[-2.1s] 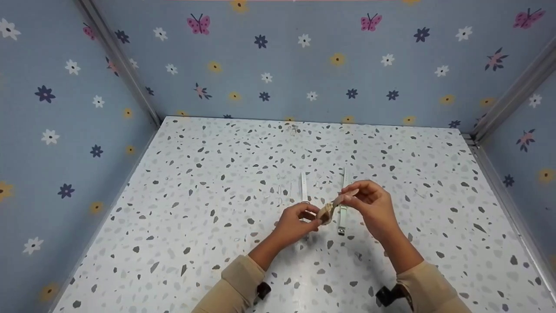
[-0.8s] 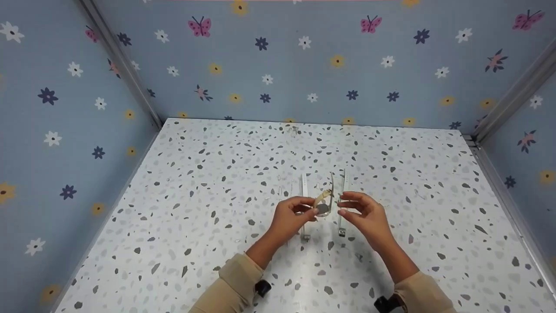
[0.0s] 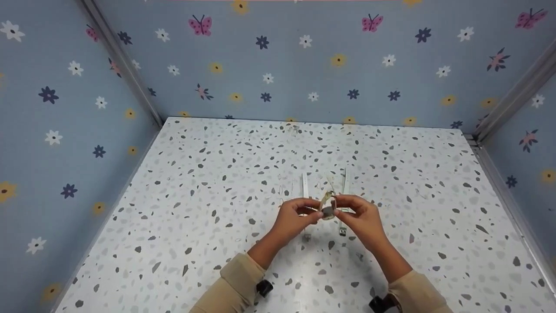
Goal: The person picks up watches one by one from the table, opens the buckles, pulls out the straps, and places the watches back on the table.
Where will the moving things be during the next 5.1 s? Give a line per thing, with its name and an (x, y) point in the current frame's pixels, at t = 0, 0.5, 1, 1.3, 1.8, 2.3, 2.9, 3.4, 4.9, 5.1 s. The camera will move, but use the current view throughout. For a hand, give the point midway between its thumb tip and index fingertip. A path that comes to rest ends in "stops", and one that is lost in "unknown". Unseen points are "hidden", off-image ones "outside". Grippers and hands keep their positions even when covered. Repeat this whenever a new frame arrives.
left hand: (314, 205) (316, 200) (322, 202) (324, 204) (325, 204) (323, 202) (322, 202) (321, 202) (311, 195) (309, 194)

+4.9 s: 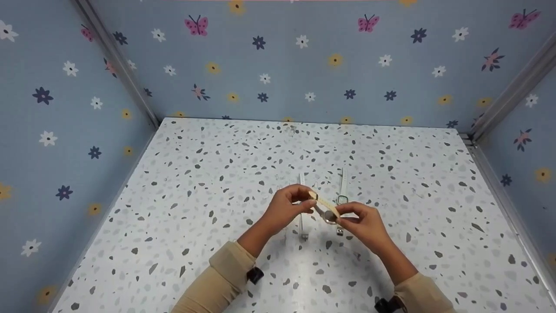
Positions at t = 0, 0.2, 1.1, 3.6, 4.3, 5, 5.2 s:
yellow strap wristwatch: (328, 214) (328, 213) (333, 211) (321, 219) (303, 210) (273, 201) (269, 199)
left hand: (308, 195) (306, 194) (298, 193) (314, 207) (294, 198) (264, 189) (259, 187)

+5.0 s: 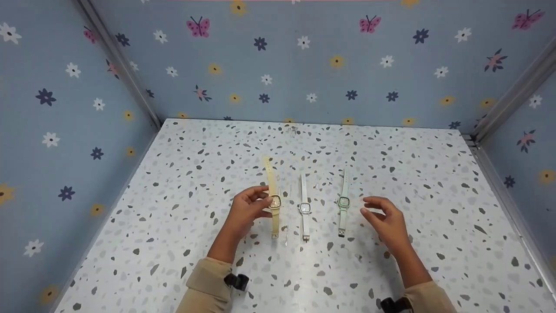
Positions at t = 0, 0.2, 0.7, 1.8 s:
right hand: (357, 201) (361, 199) (366, 198) (371, 196)

